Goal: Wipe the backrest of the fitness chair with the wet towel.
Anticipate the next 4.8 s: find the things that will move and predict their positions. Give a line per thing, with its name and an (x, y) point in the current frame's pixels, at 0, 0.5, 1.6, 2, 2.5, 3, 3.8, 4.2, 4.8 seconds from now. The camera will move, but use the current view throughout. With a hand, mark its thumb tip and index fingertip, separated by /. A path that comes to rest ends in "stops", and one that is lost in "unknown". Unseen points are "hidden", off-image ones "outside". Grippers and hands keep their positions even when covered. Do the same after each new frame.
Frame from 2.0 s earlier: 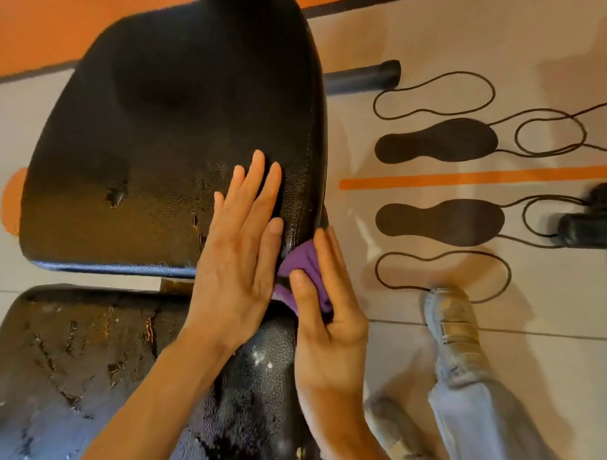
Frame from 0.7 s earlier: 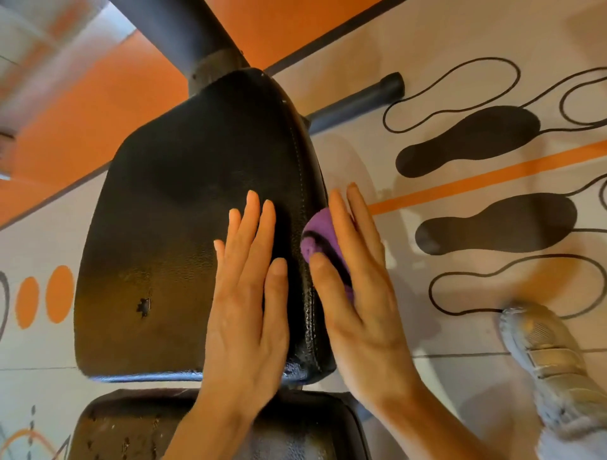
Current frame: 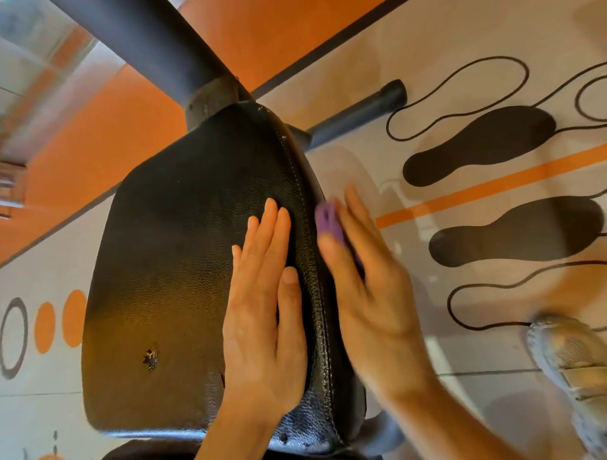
purple towel: (331, 226) (311, 167) (299, 141) (280, 117) (277, 128) (269, 124) (227, 104) (214, 114) (236, 99)
left hand: (285, 265)/(279, 210) (286, 264)/(280, 210) (254, 157)/(236, 112) (262, 160)/(247, 117) (261, 159)/(245, 118) (264, 157)/(244, 116) (202, 145)/(182, 120) stops
right hand: (323, 235)/(317, 195) (315, 173)/(309, 142) (305, 143)/(290, 126) (286, 115)/(276, 101) (279, 126)/(275, 105) (268, 132)/(265, 109) (222, 98)/(226, 104) (205, 103)/(217, 121) (208, 94)/(204, 115)

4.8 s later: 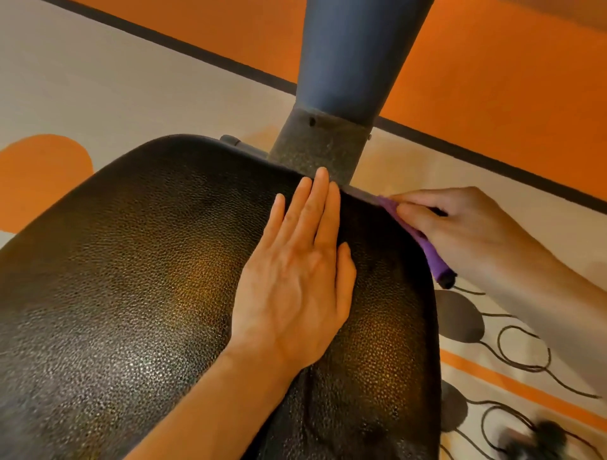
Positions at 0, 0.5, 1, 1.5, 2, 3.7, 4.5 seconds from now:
purple towel: (422, 242) (347, 208) (358, 208) (357, 207) (258, 161) (155, 140) (55, 203)
left hand: (347, 242)/(330, 182) (347, 234)/(329, 170) (207, 198)/(186, 149) stops
right hand: (393, 196)/(365, 202) (321, 159)/(299, 159) (327, 168)/(310, 169) (321, 163)/(309, 185) (218, 130)/(227, 162) (129, 119)/(119, 128) (12, 174)/(46, 198)

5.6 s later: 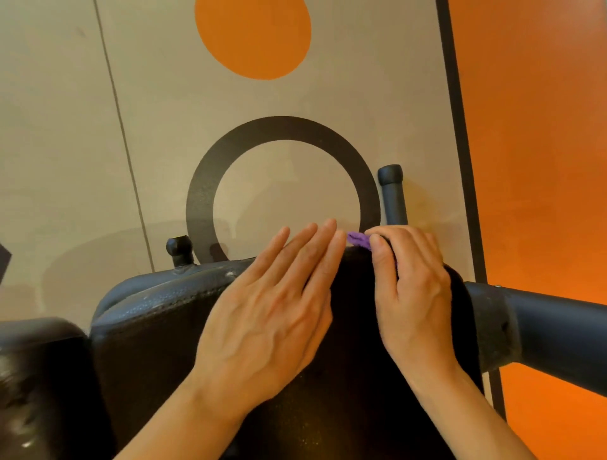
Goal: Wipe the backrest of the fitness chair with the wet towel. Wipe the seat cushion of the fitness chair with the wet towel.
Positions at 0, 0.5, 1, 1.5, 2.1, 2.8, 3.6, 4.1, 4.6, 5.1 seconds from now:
purple towel: (360, 241) (362, 243) (309, 244) (149, 281) (266, 255) (165, 279) (62, 325) (175, 416) (135, 450) (102, 445)
left hand: (325, 287)/(333, 228) (133, 278)/(150, 239) (134, 288)/(167, 282) (135, 276)/(158, 289) (87, 286)/(137, 277) outside outside outside outside outside
right hand: (383, 237)/(366, 234) (377, 232)/(365, 232) (313, 235)/(299, 239) (164, 285)/(170, 278) (266, 249)/(263, 248) (162, 268)/(165, 272) (71, 345)/(76, 319) (95, 449)/(97, 415) outside (106, 453)/(121, 431)

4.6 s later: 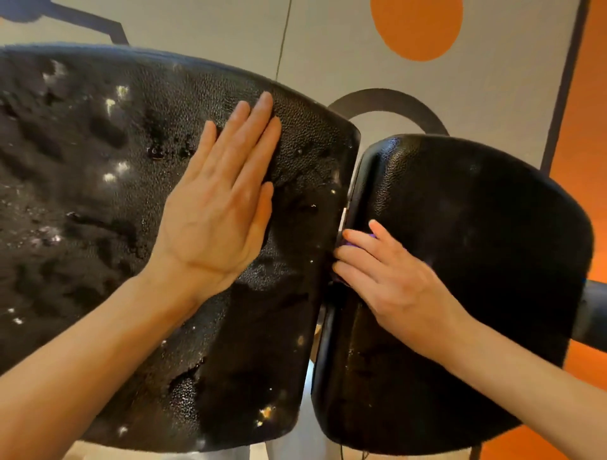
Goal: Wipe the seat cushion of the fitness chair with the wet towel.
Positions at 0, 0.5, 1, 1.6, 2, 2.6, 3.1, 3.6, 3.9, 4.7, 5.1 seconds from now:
purple towel: (360, 242) (347, 226) (405, 292) (401, 326) (333, 216) (345, 217) (322, 316) (285, 411) (309, 285) (226, 441) (204, 431)
left hand: (267, 179)/(269, 115) (277, 232)/(279, 170) (281, 238)/(281, 177) (283, 241)/(294, 177) (272, 222)/(289, 157) (251, 241)/(270, 176) (249, 240)/(268, 177) (255, 248)/(275, 179) (251, 241)/(270, 177) (209, 290)/(236, 237) (210, 290)/(234, 233)
right hand: (357, 272)/(341, 266) (364, 225)/(351, 227) (348, 298)/(337, 294) (425, 292)/(418, 265) (323, 223)/(355, 195) (340, 218)/(360, 197) (314, 328)/(333, 305) (302, 416)/(320, 379) (329, 293)/(338, 274) outside/(230, 433) (167, 458)/(202, 406)

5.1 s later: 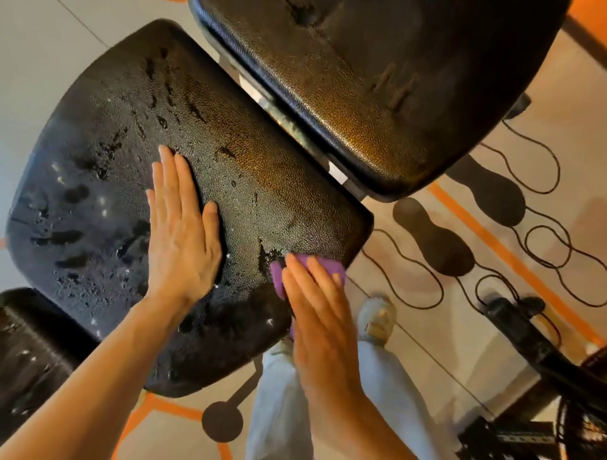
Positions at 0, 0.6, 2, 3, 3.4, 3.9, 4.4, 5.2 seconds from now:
purple towel: (303, 270) (297, 233) (227, 144) (195, 92) (168, 80) (91, 132) (152, 53) (150, 56)
left hand: (210, 200)/(176, 154) (206, 199)/(174, 157) (110, 215)/(77, 173) (115, 217)/(75, 173) (114, 217)/(80, 174) (116, 218)/(83, 175) (114, 216)/(81, 174) (112, 216)/(78, 175)
right hand: (295, 300)/(288, 261) (284, 259)/(295, 221) (220, 169)/(233, 127) (197, 106)/(196, 66) (168, 100)/(171, 56) (115, 153)/(76, 112) (146, 44)/(136, 19) (145, 49)/(137, 11)

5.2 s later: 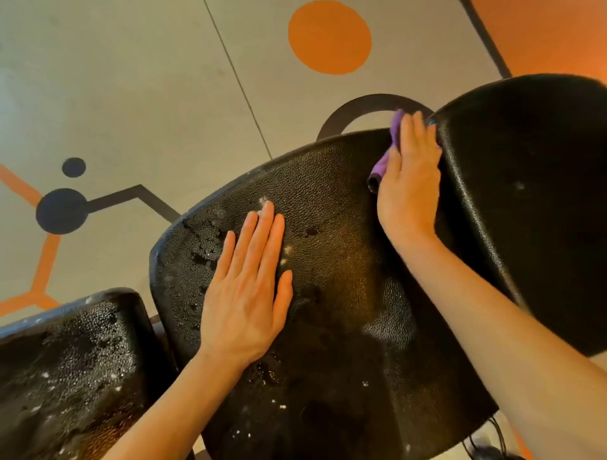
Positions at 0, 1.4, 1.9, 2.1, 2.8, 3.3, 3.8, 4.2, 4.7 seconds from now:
purple towel: (391, 152) (308, 255) (262, 198) (298, 302) (245, 210) (274, 313) (283, 215) (264, 206) (196, 223)
left hand: (289, 268)/(276, 216) (204, 324)/(175, 271) (197, 333)/(174, 276) (200, 336)/(177, 278) (198, 335)/(175, 279) (200, 334)/(175, 278) (201, 334)/(173, 278) (168, 342)/(146, 287) (143, 371)/(117, 315)
right hand: (398, 150)/(402, 118) (304, 274)/(292, 229) (249, 214)/(250, 169) (301, 322)/(283, 283) (245, 234)/(237, 189) (278, 336)/(259, 295) (284, 234)/(272, 192) (267, 220)/(264, 175) (196, 247)/(182, 204)

